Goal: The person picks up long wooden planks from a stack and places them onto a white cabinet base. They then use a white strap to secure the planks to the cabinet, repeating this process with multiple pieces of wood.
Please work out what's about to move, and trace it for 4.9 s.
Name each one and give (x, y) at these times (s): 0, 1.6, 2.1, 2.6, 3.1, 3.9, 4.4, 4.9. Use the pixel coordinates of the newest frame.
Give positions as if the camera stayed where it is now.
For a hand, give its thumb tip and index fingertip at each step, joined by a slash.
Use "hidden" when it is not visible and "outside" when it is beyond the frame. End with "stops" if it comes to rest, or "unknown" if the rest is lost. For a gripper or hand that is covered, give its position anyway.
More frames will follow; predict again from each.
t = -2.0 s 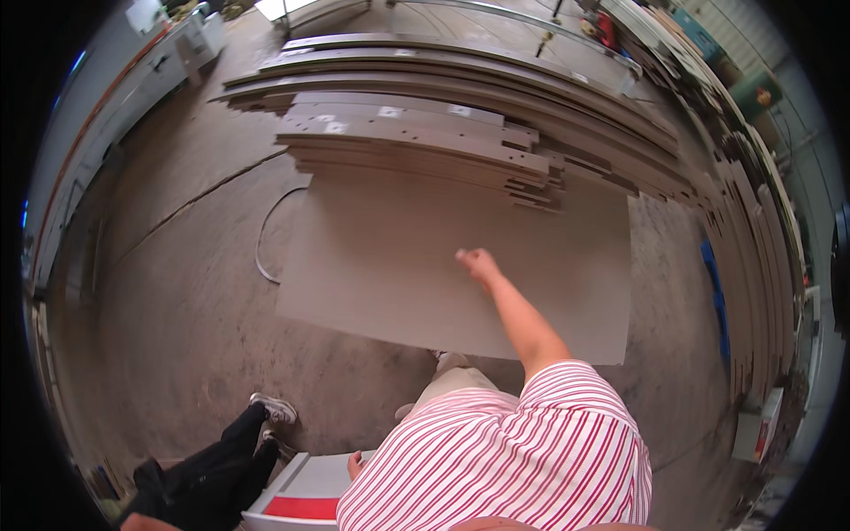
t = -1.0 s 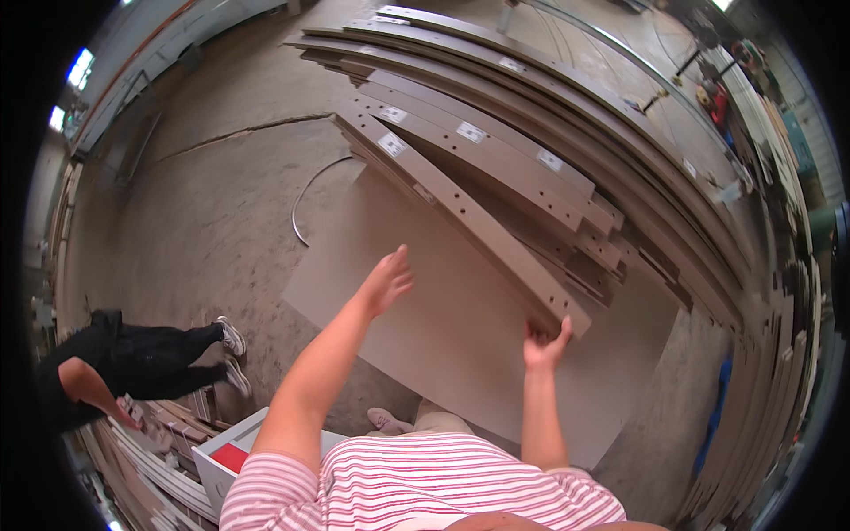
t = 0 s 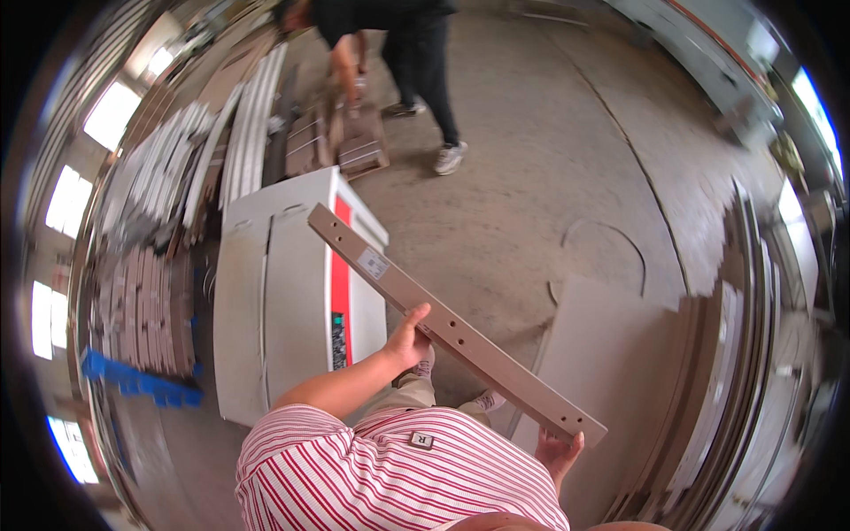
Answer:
bunch of drilled wooden planks: (452, 332) (330, 225) stops
bunch of brown wooden planks: (677, 398) (677, 398) (677, 398) (662, 403) (645, 396) (620, 404) (536, 399) (495, 380)
left hand: (423, 305)/(433, 307) (301, 257)/(289, 251) (424, 358)/(427, 348) (462, 378)/(460, 370) (494, 389)/(493, 382) (543, 418)/(536, 415) (515, 402)/(515, 419) (495, 405)/(507, 412)
right hand: (583, 436)/(577, 418) (496, 367)/(492, 371) (595, 496)/(585, 494) (621, 495)/(617, 491) (598, 485)/(590, 478) (598, 432)/(618, 420) (509, 467)/(533, 451) (489, 462)/(510, 440)

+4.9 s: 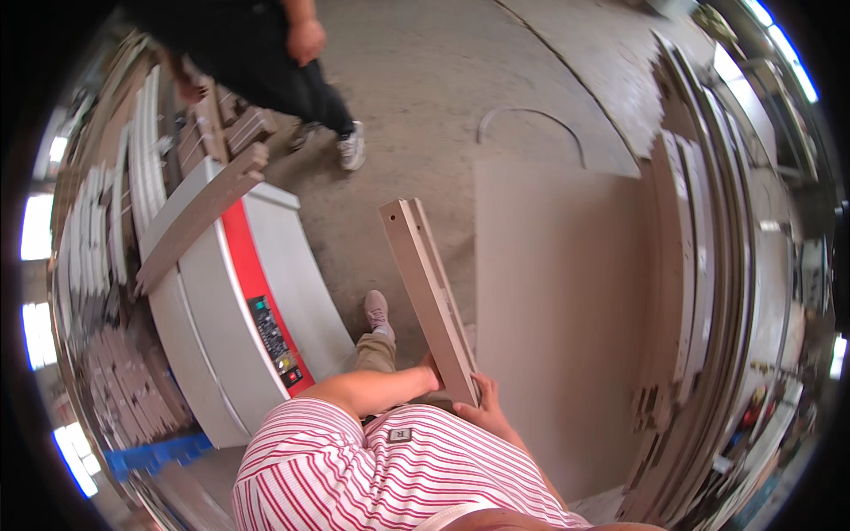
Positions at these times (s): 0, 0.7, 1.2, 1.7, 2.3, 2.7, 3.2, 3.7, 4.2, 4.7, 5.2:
bunch of brown wooden planks: (436, 312) (224, 276) (190, 265) (226, 223) stops
bunch of drilled wooden planks: (675, 272) (675, 272) (675, 272) (675, 272) (675, 272) (659, 265) (660, 275) (596, 284) (325, 305) (221, 295) (202, 285)
left hand: (447, 338)/(462, 342) (229, 296)/(237, 272) (195, 282)/(190, 291) (212, 286)/(202, 287) (356, 288)/(358, 274) (434, 269)/(434, 260) (651, 262)/(633, 264) (614, 312)/(611, 306) (302, 292)/(308, 295) (210, 290)/(219, 318) (223, 276)/(226, 291)
right hand: (457, 406)/(474, 375) (275, 313)/(241, 268) (215, 267)/(189, 259) (215, 272)/(192, 255) (632, 314)/(623, 321) (670, 366)/(655, 365) (656, 371)/(649, 371) (608, 430)/(600, 421) (489, 302)/(478, 304) (282, 240)/(289, 248) (225, 213)/(197, 190)

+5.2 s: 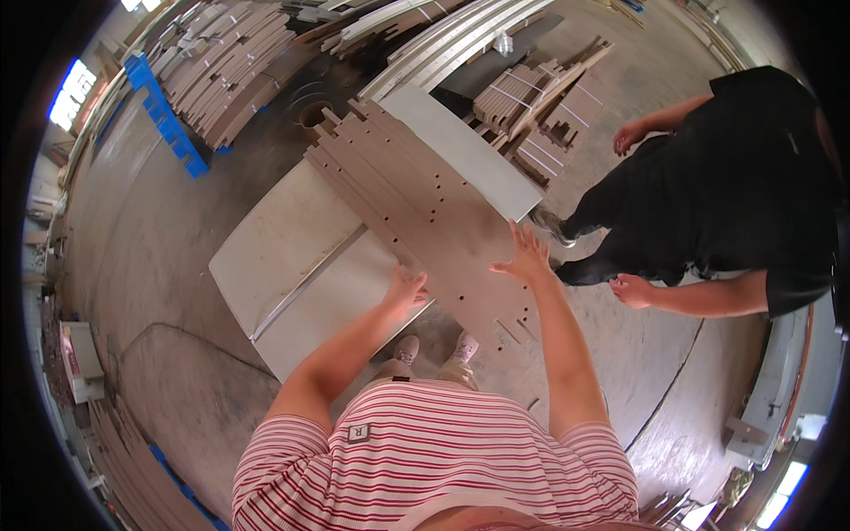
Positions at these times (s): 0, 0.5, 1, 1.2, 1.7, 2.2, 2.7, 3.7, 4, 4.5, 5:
white plastic strap: (308, 281) (308, 281) (301, 274) (303, 280) (286, 264) (293, 251) (312, 159) (341, 155) (334, 158) (343, 178) (343, 178)
left hand: (423, 275)/(401, 264) (434, 290)/(423, 283) (255, 320)/(255, 344) (238, 328)/(245, 329) (224, 275)/(236, 280) (253, 267)/(245, 260) (166, 288)/(163, 262) (149, 284)/(159, 274) (213, 257)/(227, 254) (318, 286)/(305, 260) (332, 306)/(323, 280)
right hand: (495, 267)/(514, 218) (498, 288)/(518, 233) (511, 275)/(528, 244) (484, 272)/(491, 251) (304, 277)/(302, 267) (362, 245)/(359, 237) (441, 128)/(439, 121) (464, 127)/(465, 124) (493, 2)/(445, 14) unknown

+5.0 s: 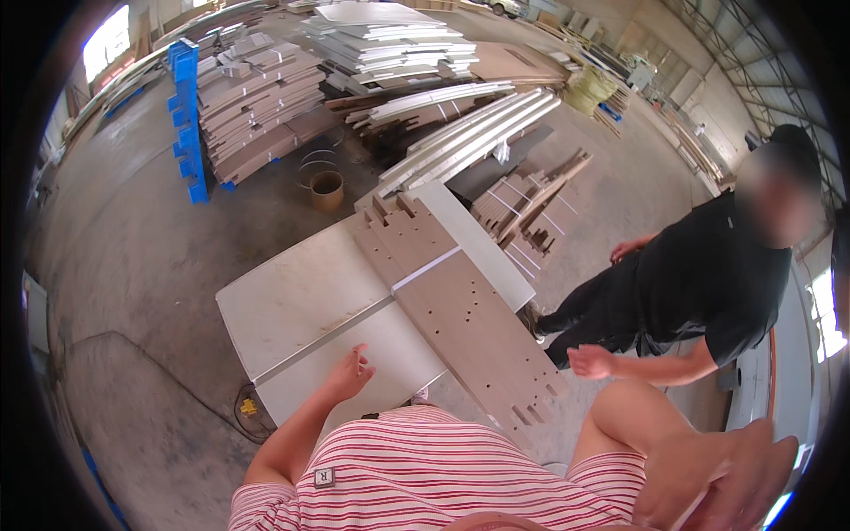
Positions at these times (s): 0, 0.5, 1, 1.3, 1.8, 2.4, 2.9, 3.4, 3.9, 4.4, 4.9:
white plastic strap: hidden hidden hidden hidden hidden (264, 290) (204, 322) (208, 296) (377, 270) (379, 264) (402, 263)
left hand: (372, 370)/(363, 346) (370, 376)/(363, 360) (371, 380)/(367, 367) (296, 384)/(282, 375) (260, 407)/(279, 400) (273, 350)/(254, 359) (195, 369)/(198, 363) (233, 383)/(229, 360) (198, 349)/(188, 321) (220, 314)/(213, 292) (283, 317)/(271, 291)

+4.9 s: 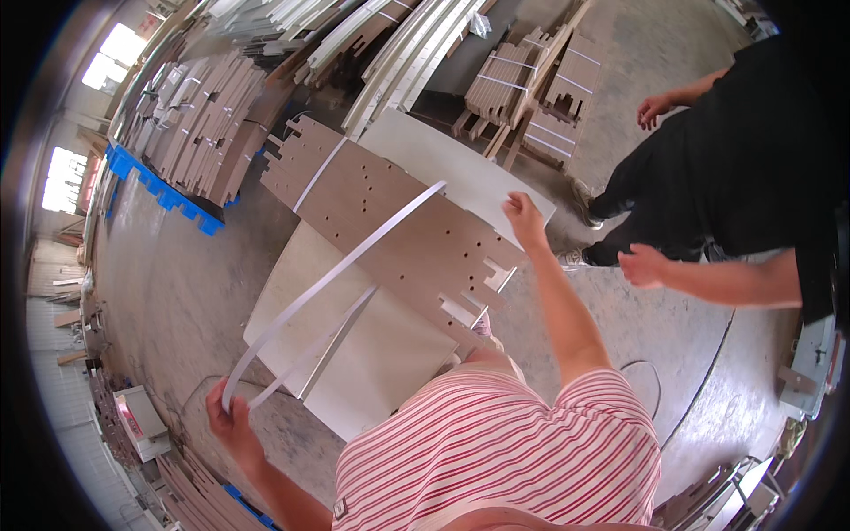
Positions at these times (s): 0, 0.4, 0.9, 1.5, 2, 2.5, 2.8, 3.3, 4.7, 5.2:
white plastic strap: (332, 272) (402, 230) (402, 230) hidden hidden hidden hidden hidden hidden hidden
bunch of brown wooden planks: hidden hidden hidden outside outside outside outside outside (533, 447) (474, 352)
left hand: (240, 398)/(223, 381) (343, 327)/(329, 295) (455, 406)/(464, 383) (474, 449)/(487, 438) (489, 464)/(495, 453) (500, 469)/(503, 459) (492, 476)/(496, 467) (505, 496)/(503, 489) (515, 461)/(521, 469) (490, 358)/(504, 357)
right hand: (505, 206)/(513, 195) (569, 334)/(571, 332) (555, 445)/(553, 443) outside outside outside outside outside (481, 514)/(517, 498) (494, 440)/(513, 393)

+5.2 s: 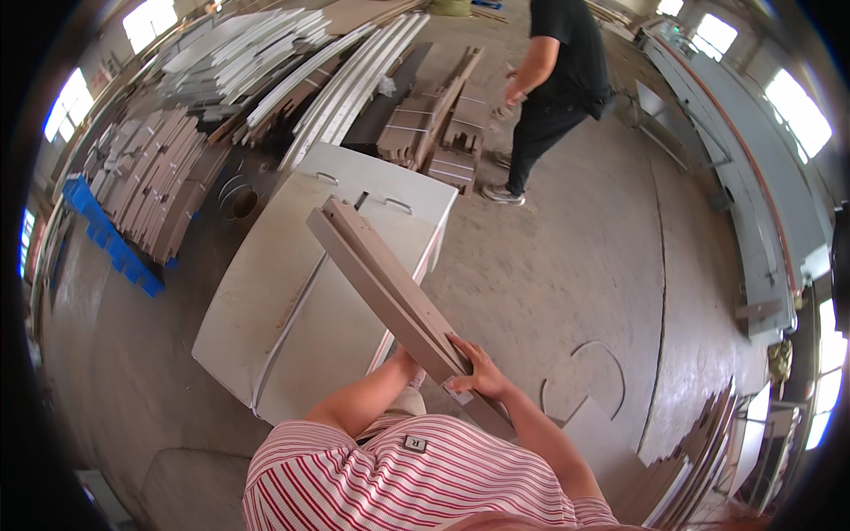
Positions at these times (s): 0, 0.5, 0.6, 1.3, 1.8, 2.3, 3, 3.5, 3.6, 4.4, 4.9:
bunch of brown wooden planks: (405, 312) (374, 226) (375, 225) (395, 239) stops
bunch of labelled wooden planks: (614, 529) (614, 529) (614, 529) (614, 529) (614, 529) (598, 530) (589, 527) (572, 514) (571, 504) (387, 340) (370, 291)
left hand: (423, 324)/(436, 322) (349, 259)/(342, 261) (354, 251)/(339, 251) (395, 291)/(387, 272) (483, 415)/(487, 404) (593, 488)/(587, 479) (630, 519)/(625, 513) (598, 511)/(594, 500) (599, 501)/(592, 491) (358, 305)/(356, 315) (358, 294)/(341, 279)
right hand: (449, 387)/(451, 335) (416, 273)/(400, 231) (419, 267)/(402, 228) (528, 361)/(545, 351) outside outside outside outside outside (526, 408)/(517, 402) (513, 322)/(503, 338)

